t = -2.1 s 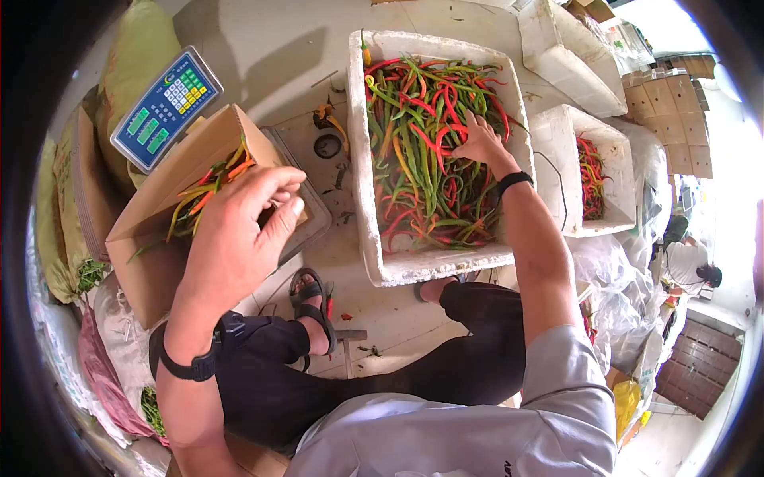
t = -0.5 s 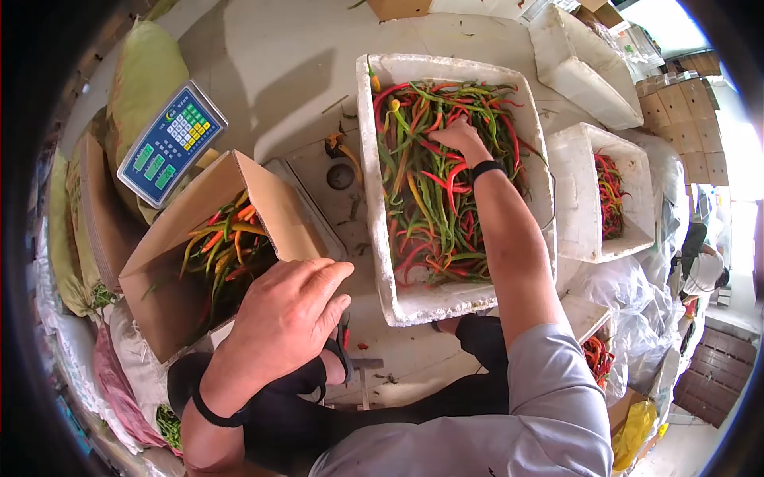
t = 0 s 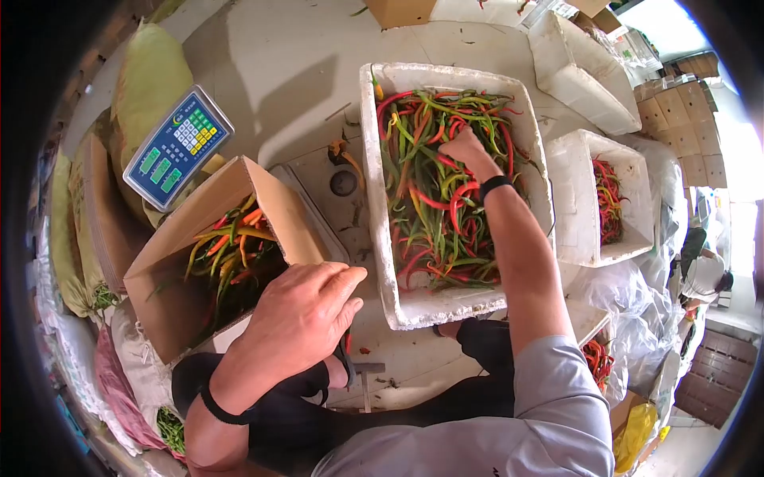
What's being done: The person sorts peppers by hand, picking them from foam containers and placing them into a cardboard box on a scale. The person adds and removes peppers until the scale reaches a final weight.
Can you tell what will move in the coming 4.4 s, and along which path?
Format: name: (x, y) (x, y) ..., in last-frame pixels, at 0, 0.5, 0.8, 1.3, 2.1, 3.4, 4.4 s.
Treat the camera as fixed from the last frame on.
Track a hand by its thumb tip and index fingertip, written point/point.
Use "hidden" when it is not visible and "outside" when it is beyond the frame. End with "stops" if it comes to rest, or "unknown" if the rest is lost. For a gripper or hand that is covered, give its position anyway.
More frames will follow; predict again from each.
bunch of long green and red peppers: (454, 138) (489, 135) (503, 127) (526, 113) (596, 79) (114, 192) (59, 257)
left hand: (359, 305)/(358, 273) (339, 307)/(336, 276) (345, 306)/(343, 277) (354, 282)/(353, 251) (374, 277)/(370, 242) (121, 350)/(143, 285) (119, 330)/(97, 275)
right hand: (442, 147)/(464, 135) (485, 139)/(490, 125) (508, 132)/(514, 106) (537, 156)/(555, 97) (634, 178)/(671, 73) (44, 263)/(55, 199) unknown

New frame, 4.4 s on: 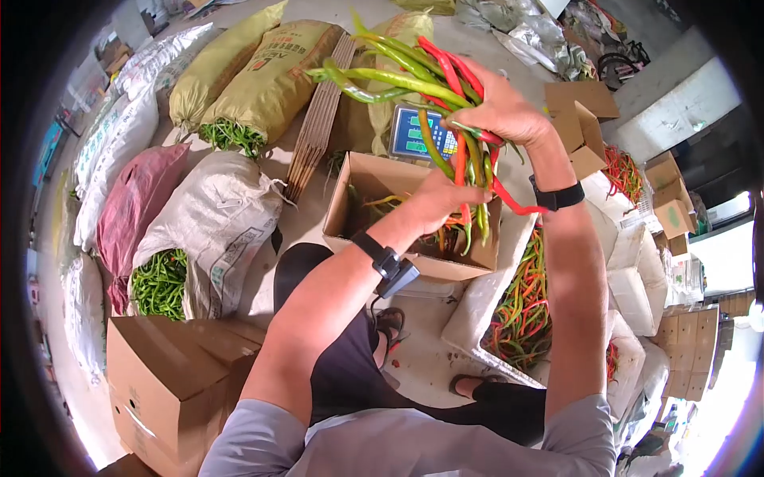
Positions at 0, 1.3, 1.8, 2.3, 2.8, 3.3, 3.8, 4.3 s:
bunch of long green and red peppers: (444, 105) (414, 212) (415, 225) (413, 225) (435, 233) stops
left hand: (491, 197)/(490, 165) (360, 202)/(359, 190) (385, 164)/(396, 151) (364, 202)/(376, 191) (359, 202)/(363, 201) (416, 210)/(410, 203) (395, 234)/(408, 209) (471, 229)/(477, 230)
right hand: (450, 119)/(436, 65) (448, 242)/(423, 211) (441, 243)/(436, 222) (444, 254)/(436, 250) (469, 295)/(472, 280) (537, 311)/(536, 307) (527, 314)/(525, 307) (525, 310)/(526, 302)

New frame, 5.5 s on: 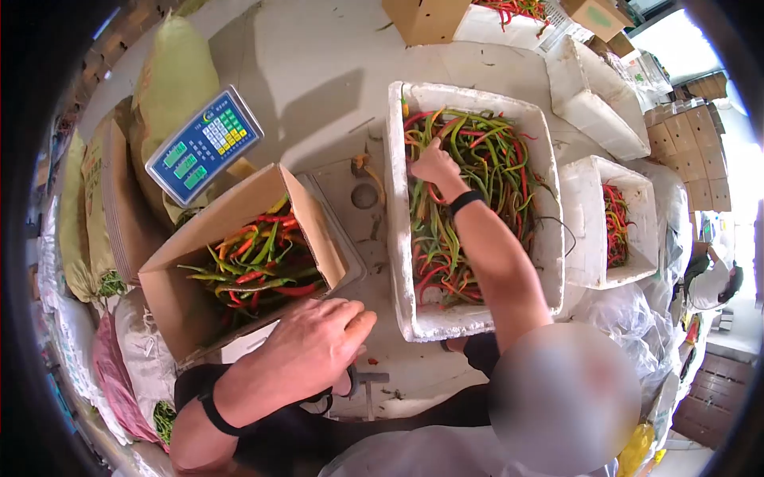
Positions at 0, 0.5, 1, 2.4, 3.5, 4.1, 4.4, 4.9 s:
bunch of green, orange and red peppers: (430, 161) (434, 152) (493, 142) (570, 235) (429, 248) (418, 289) (409, 317) (199, 368)
left hand: (359, 354)/(364, 324) (364, 356)/(370, 329) (369, 356)/(374, 326) (610, 266)/(615, 221) (441, 274)/(457, 182) (325, 264)/(378, 167) (239, 303)/(277, 185) (98, 359)/(90, 288)
right hand: (410, 167)/(441, 139) (416, 159)/(442, 150) (491, 154)/(488, 136) (560, 247)/(558, 197) (514, 315)/(532, 311) (555, 249)/(555, 236) (548, 252)/(550, 229) (511, 272)/(513, 251)

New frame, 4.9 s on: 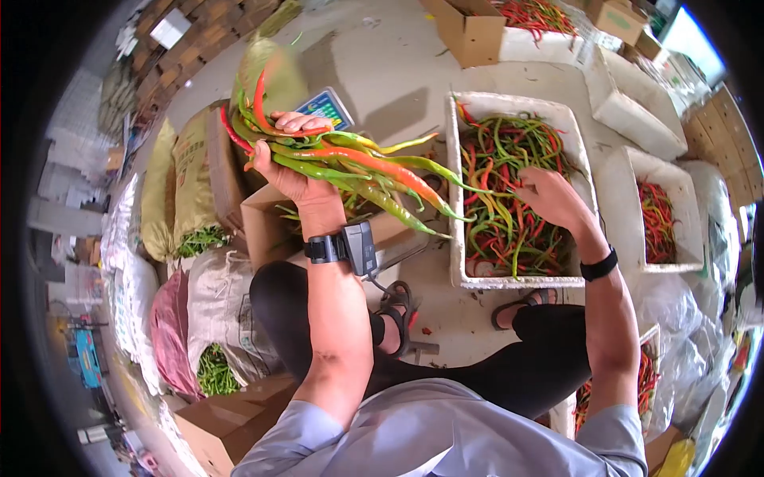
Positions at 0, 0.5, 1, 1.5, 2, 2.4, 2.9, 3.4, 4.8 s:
bunch of green, orange and red peppers: (320, 155) (236, 191) (282, 187) (305, 211) (303, 214) (312, 215) (323, 217) (322, 216) (343, 221)
long light green pepper: hidden hidden hidden hidden hidden hidden (293, 230) (246, 220) hidden
left hand: (254, 148)/(269, 118) (178, 199)/(188, 189) (242, 186)/(253, 175) (291, 200)/(289, 195) (210, 153)/(217, 144) (275, 249)/(274, 205) (276, 230)/(281, 224) (218, 211)/(227, 209) (329, 226)/(339, 183)
right hand: (522, 190)/(524, 179) (497, 198)/(495, 184) (483, 208)/(486, 195) (475, 207)/(480, 197) (454, 199)/(452, 185) (353, 197)/(338, 170) (358, 211)/(341, 188) (341, 211)/(338, 194) (489, 202)/(495, 182)

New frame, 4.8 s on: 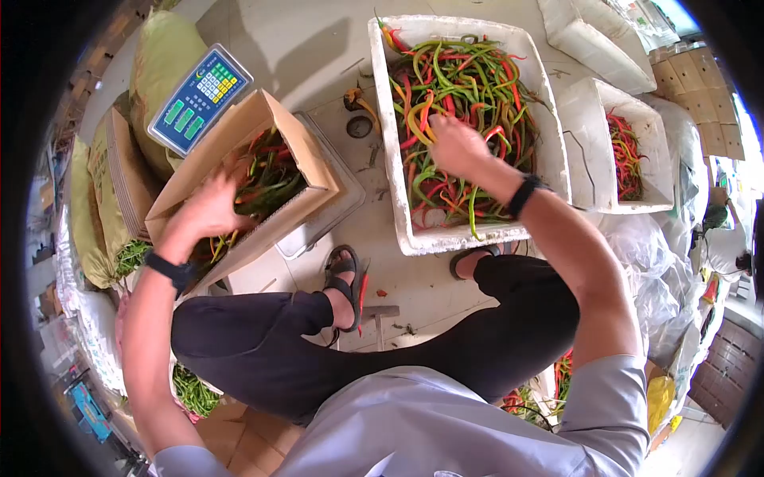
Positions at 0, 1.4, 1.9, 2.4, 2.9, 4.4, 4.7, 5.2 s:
small bunch of red, yellow and green peppers: hidden hidden (433, 102) (447, 86) (531, 48) (133, 201) (161, 187) (147, 172)
left hand: (239, 220)/(240, 162) (259, 160)/(267, 145) (369, 239)/(364, 228) (357, 264)/(358, 250) (336, 175)/(337, 162) (129, 243)/(130, 222) (123, 239)/(129, 230) (113, 240)/(124, 227)
right hand: (435, 148)/(440, 122) (415, 122)/(428, 99) (425, 106)/(441, 98) (456, 87)/(451, 84) (540, 65)/(518, 33) (128, 190)/(130, 180) (135, 195)/(143, 179) (125, 168)/(129, 161)

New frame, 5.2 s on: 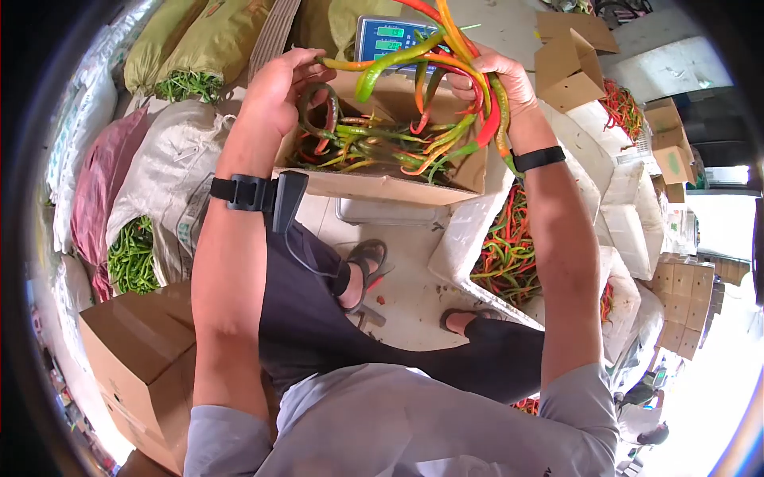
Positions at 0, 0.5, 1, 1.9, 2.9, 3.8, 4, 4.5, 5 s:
small bunch of red, yellow and green peppers: (454, 74) (444, 70) (388, 111) (405, 150) (413, 146) stops
red pepper with green stem: hidden hidden hidden (400, 125) (400, 125) (496, 112) (581, 185) (589, 218) (633, 274)
left hand: (307, 48)/(322, 54) (293, 72)/(290, 65) (325, 66)/(336, 33) (291, 140)/(313, 121) (377, 159)/(393, 137) (405, 146)/(390, 144) (431, 143)/(422, 137) (522, 212)/(531, 193) (501, 160)/(495, 156)
right hand: (483, 64)/(436, 43) (464, 75)/(437, 60) (409, 125)/(390, 97) (476, 174)/(475, 169) (416, 126)/(421, 127) (500, 117)/(486, 126) (577, 194)/(567, 194) (582, 230)/(572, 235) (630, 268)/(625, 264)

